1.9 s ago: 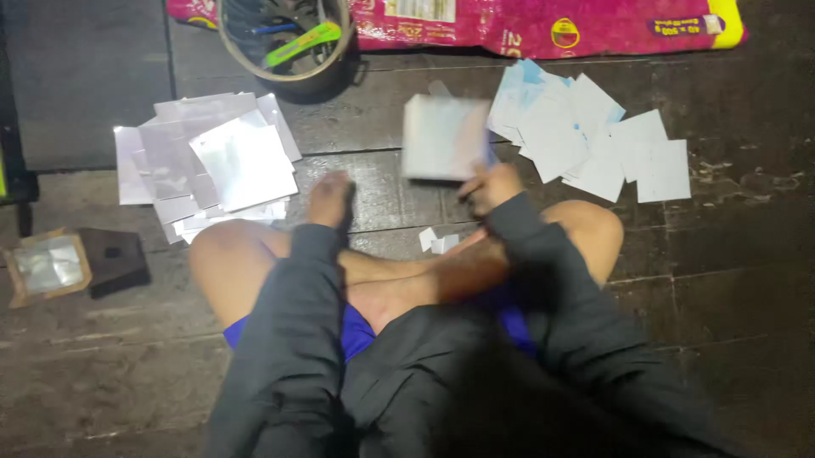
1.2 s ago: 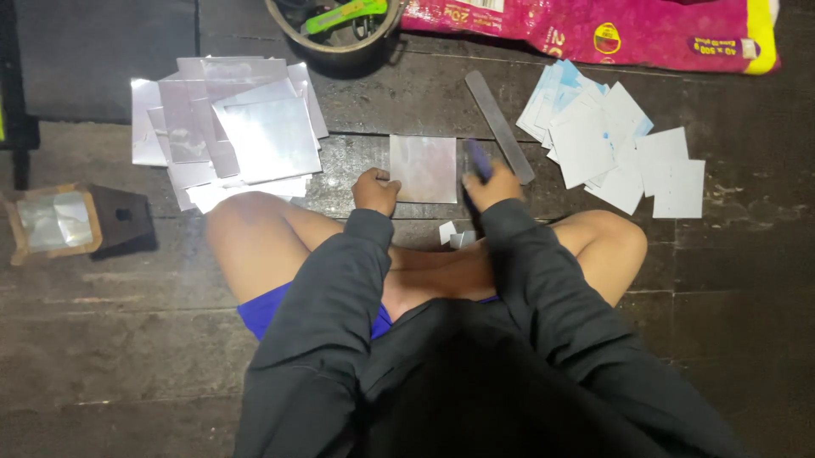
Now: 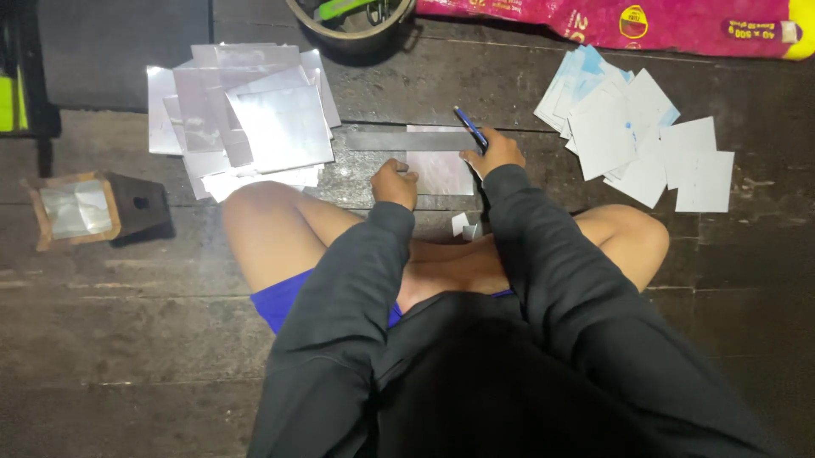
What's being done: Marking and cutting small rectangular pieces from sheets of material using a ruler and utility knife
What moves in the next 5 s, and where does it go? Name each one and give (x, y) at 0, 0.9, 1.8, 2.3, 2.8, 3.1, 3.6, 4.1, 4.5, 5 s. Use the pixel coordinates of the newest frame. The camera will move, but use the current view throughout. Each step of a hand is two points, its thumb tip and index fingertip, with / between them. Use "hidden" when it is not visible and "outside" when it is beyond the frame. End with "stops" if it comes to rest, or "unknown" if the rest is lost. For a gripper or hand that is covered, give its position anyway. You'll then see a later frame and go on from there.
metal ruler: (410, 141) (441, 125) (427, 138) (418, 139) (442, 160) (530, 130) (510, 116) (453, 160) (433, 148) (449, 142)
blue utility knife: (471, 129) (472, 124) (419, 148) (431, 142) (443, 136) (524, 122) (517, 120) (461, 144) (434, 141) (500, 123)
left hand: (412, 174)/(406, 171) (418, 168)/(404, 133) (414, 172)/(407, 133) (416, 170)/(404, 132) (448, 200)/(411, 167) (424, 190)/(391, 155) (442, 194)/(434, 200) (442, 192)/(437, 200) (446, 201)/(427, 204) (427, 178)/(424, 148)
right hand: (466, 155)/(476, 138) (464, 148)/(478, 126) (433, 154)/(427, 153) (514, 149)/(519, 153) (452, 164)/(459, 142) (510, 152)/(526, 145) (499, 153)/(515, 146) (462, 175)/(476, 150) (445, 155)/(448, 140) (490, 153)/(504, 135)

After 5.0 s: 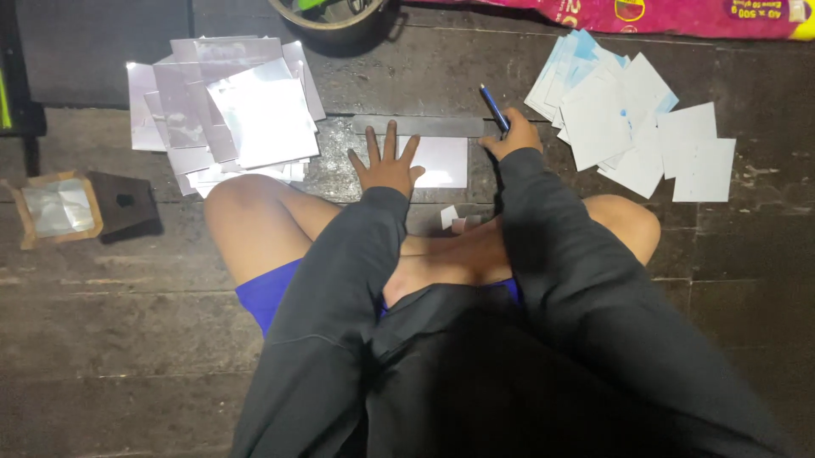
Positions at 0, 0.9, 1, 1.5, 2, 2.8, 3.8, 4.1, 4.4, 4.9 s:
metal ruler: (420, 126) (420, 125) (420, 124) (418, 124) (416, 125) (505, 113) (400, 144) (399, 123) stops
blue utility knife: (494, 109) (437, 153) (428, 140) hidden hidden (526, 111) (405, 136) (417, 112) (432, 100) (434, 98)
square silver sheet with white back: (434, 156) (434, 156) (434, 156) (434, 156) (434, 156) (428, 163) (412, 165) (415, 155) stops
left hand: (419, 168)/(416, 137) (414, 163)/(411, 129) (413, 162)/(410, 128) (406, 162)/(407, 128) (409, 162)/(405, 126) (416, 172)/(387, 145) (429, 178)/(416, 187) (429, 188)/(423, 194) (373, 182)/(372, 186) (354, 144)/(362, 123)
right hand: (485, 141)/(499, 121) (450, 158)/(451, 157) (444, 150)/(443, 149) (424, 143)/(427, 147) (508, 143)/(512, 145) (512, 146)/(530, 133) (422, 151)/(420, 134) (422, 136)/(431, 115) (418, 142)/(445, 112) (419, 137)/(447, 112)

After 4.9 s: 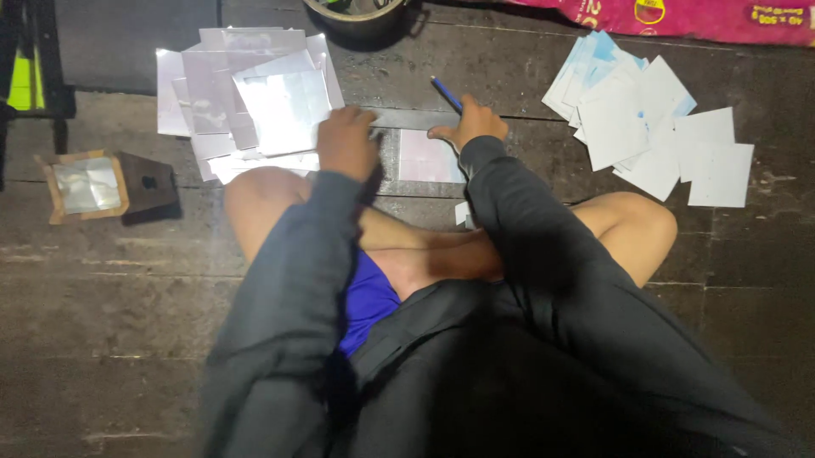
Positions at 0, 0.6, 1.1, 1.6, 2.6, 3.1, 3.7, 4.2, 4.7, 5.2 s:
metal ruler: (407, 120) (414, 118) (415, 117) (415, 116) (473, 121) (511, 79) (416, 129) (427, 122) stops
blue utility knife: (447, 95) (487, 106) (440, 141) (408, 129) (488, 118) (534, 97) (432, 125) (455, 104) (489, 122) (425, 134)
square silver sheet with white back: (429, 153) (429, 153) (429, 153) (429, 153) (437, 155) (444, 165) (439, 159) (452, 154) stops
left hand: (366, 141)/(374, 120) (408, 151)/(398, 110) (409, 151)/(399, 109) (407, 152)/(398, 109) (431, 179)/(403, 132) (436, 188)/(421, 192) (446, 176)/(443, 185) (416, 160)/(416, 129) (417, 152)/(410, 116) (417, 154)/(410, 114)
right hand: (430, 135)/(460, 110) (481, 129)/(494, 118) (451, 146)/(451, 143) (427, 134)/(424, 132) (493, 157)/(504, 128) (520, 129)/(541, 106) (444, 154)/(442, 126) (452, 137)/(468, 108) (499, 137)/(497, 119) (445, 143)/(443, 139)

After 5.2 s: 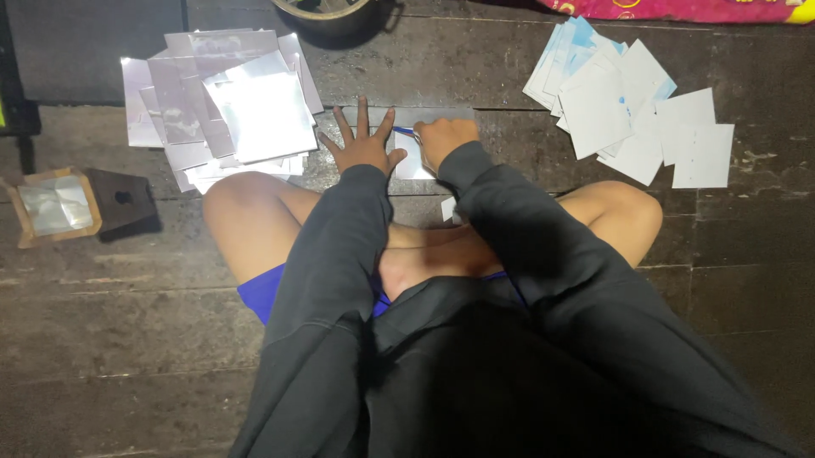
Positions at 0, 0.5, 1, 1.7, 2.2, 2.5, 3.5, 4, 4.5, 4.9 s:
metal ruler: (410, 118) (407, 115) (418, 128) (495, 101) (477, 94) stops
blue utility knife: (406, 131) (496, 121) (439, 119) (543, 86) (713, 149) (689, 166) (564, 132) (470, 106) (661, 142) hidden
square silver sheet with white back: (413, 153) (413, 153) (453, 151) (377, 144) (248, 91) (210, 95) (178, 97) stops
square silver sheet with white back: (703, 155) (703, 155) (703, 155) (703, 155) (703, 155) (681, 168) (608, 62) (419, 118) (366, 145) (356, 134)
left hand: (400, 151)/(391, 112) (397, 153)/(388, 107) (462, 181)/(412, 140) (346, 160)/(314, 151) (264, 124)/(230, 111) (239, 128)/(210, 111) (346, 133)/(336, 126) (334, 107)/(384, 112) (371, 140)/(336, 123) (571, 89)/(538, 44)
right hand: (427, 139)/(426, 135) (510, 127)/(521, 124) (466, 139)/(464, 119) (537, 111)/(553, 109) (698, 165)/(751, 158) (675, 179)/(714, 174) (628, 101)/(626, 105) (458, 128)/(460, 120) (643, 155)/(652, 153) (638, 213)/(681, 186)

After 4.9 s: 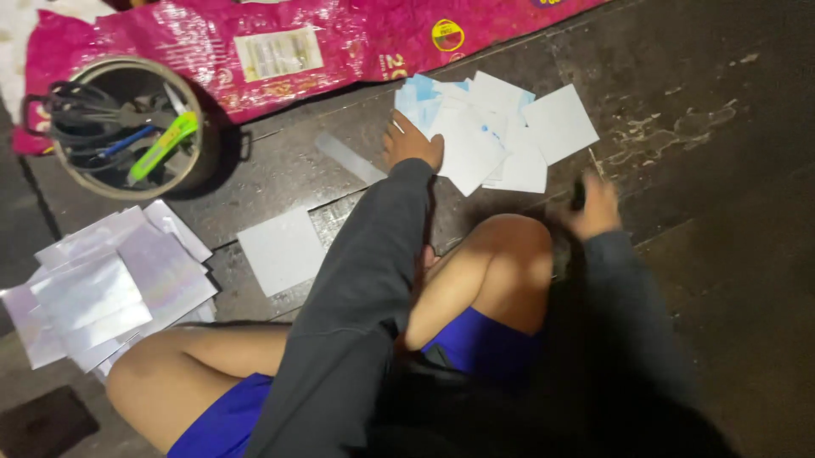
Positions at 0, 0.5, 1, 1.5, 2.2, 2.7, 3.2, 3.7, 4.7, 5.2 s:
metal ruler: (357, 164) (357, 164) (357, 164) (357, 164) (357, 164) (357, 164) (392, 148) (312, 229) (317, 213) (306, 204)
square silver sheet with white back: (281, 251) (281, 251) (281, 251) (281, 251) (277, 258) (318, 237) (337, 239) stops
stack of white-backed silver sheets: (481, 132) (490, 135) (535, 112) (546, 92) (486, 130) stops
square silver sheet: hidden hidden hidden hidden (602, 163) (473, 110) stops
left hand: (438, 137)/(392, 112) (464, 132)/(430, 133) (541, 82)/(537, 98) (634, 77)/(557, 89) (279, 245)/(262, 242) (318, 262)/(272, 242) (286, 257)/(292, 245) (326, 265)/(313, 242) (331, 258)/(305, 228) (325, 251)/(297, 219)
right hand: (557, 213)/(583, 173) (522, 135)/(547, 119) (545, 159)/(539, 112) (617, 139)/(615, 138) (622, 157)/(641, 158) (458, 136)/(480, 98) (405, 180)/(411, 159) (340, 234)/(322, 214) (700, 222)/(717, 211) unknown

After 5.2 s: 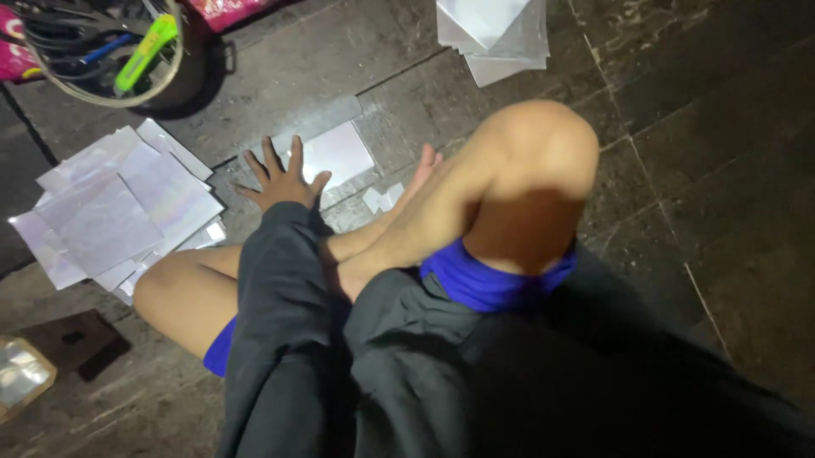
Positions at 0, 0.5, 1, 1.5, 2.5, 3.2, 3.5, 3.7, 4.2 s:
metal ruler: (306, 132) (303, 143) (299, 154) (300, 153) (297, 150) (350, 106) (352, 112) (348, 97) (313, 161)
blue utility knife: hidden hidden (338, 133) (312, 162) (295, 125) (372, 107) (366, 106) (369, 95) (330, 154)
square silver sheet with white back: (334, 153) (334, 153) (334, 153) (334, 153) (334, 153) (332, 166) (335, 178) (339, 178) (339, 169)
left hand: (331, 177)/(299, 145) (322, 191)/(294, 155) (318, 194)/(290, 158) (321, 193)/(290, 157) (317, 193)/(276, 152) (361, 174)/(299, 163) (313, 189)/(296, 191) (327, 200)/(325, 208) (337, 191)/(345, 201)

